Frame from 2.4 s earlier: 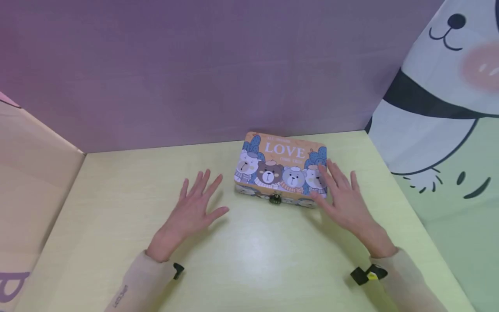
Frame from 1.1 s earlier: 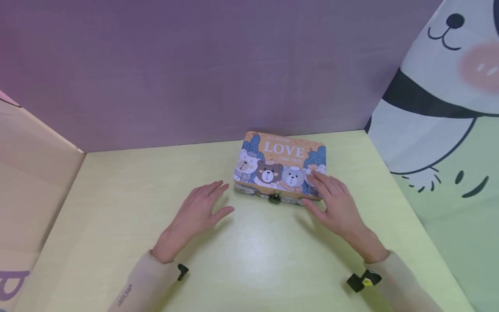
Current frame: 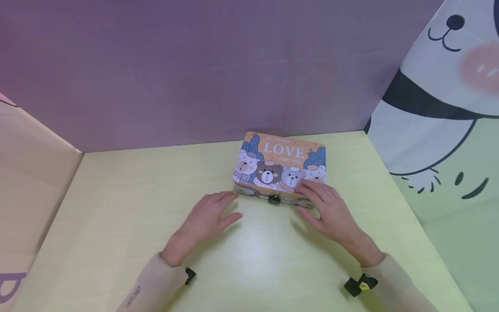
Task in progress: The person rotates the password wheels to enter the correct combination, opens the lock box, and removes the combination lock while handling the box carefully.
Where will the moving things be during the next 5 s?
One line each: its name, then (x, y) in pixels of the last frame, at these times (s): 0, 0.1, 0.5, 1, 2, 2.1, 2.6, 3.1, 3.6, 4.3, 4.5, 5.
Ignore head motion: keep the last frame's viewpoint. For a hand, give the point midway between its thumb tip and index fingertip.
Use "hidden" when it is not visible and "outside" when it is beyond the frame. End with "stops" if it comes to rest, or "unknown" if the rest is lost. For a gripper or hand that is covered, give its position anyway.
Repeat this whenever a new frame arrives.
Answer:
left hand: (241, 204) (241, 205) (244, 207) (246, 209) (252, 212) (253, 212) (258, 213) (263, 214) unknown
right hand: (298, 197) (298, 198) (295, 202) (292, 204) (288, 213) (287, 215) (284, 219) (283, 218) (284, 214) (284, 209) stops

